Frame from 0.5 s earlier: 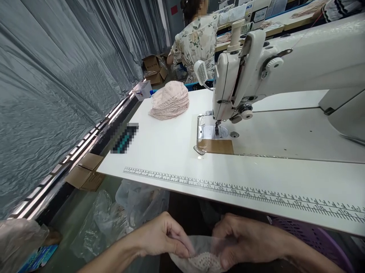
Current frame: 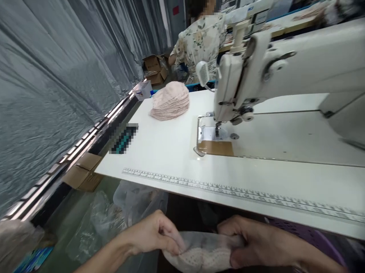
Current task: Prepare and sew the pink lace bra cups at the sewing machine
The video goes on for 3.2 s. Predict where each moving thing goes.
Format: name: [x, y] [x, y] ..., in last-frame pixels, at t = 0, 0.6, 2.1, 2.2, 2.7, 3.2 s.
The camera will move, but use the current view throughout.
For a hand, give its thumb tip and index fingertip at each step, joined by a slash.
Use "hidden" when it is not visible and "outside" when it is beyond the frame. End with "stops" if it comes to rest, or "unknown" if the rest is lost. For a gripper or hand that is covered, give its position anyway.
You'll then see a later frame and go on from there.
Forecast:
small bunch of pink lace bra cups: [202, 253] [197, 233] [176, 242] [176, 242] [175, 243] [173, 245]
left hand: [185, 256]/[188, 251] [169, 235]/[171, 239] [162, 236]/[162, 249] [162, 237]/[162, 249] [163, 236]/[163, 247] [160, 233]/[158, 246]
right hand: [237, 270]/[234, 261] [225, 240]/[210, 231] [191, 223]/[194, 220] [192, 223]/[194, 219] [193, 227]/[195, 223] [194, 227]/[194, 227]

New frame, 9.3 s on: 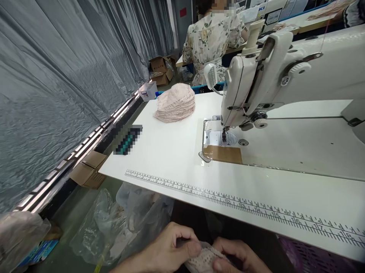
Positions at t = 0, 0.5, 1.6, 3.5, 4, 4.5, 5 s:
small bunch of pink lace bra cups: [204, 259] [205, 260] [209, 265] [213, 268] [216, 268] [214, 267] outside
left hand: [203, 242]/[198, 259] [201, 259]/[202, 263] [203, 254]/[206, 267] outside/[208, 269] outside/[213, 268] outside/[211, 271] outside

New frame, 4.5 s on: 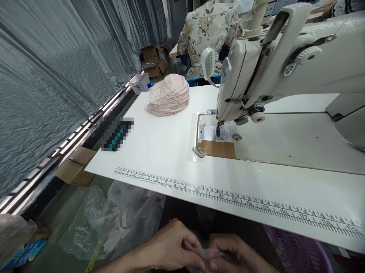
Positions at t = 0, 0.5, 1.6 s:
small bunch of pink lace bra cups: [206, 259] [207, 267] [208, 265]
left hand: [207, 271]/[204, 263] [201, 270]/[205, 267] [192, 262]/[201, 264]
right hand: [211, 262]/[221, 271] [215, 266]/[225, 272] [218, 257]/[230, 268]

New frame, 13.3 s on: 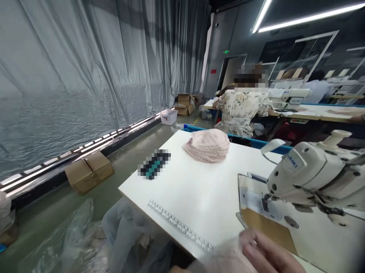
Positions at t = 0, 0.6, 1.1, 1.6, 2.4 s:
small bunch of pink lace bra cups: hidden [213, 133] [213, 148] hidden hidden
tall stack of pink lace bra cups: [208, 146] [208, 146] [209, 160] [233, 216] outside

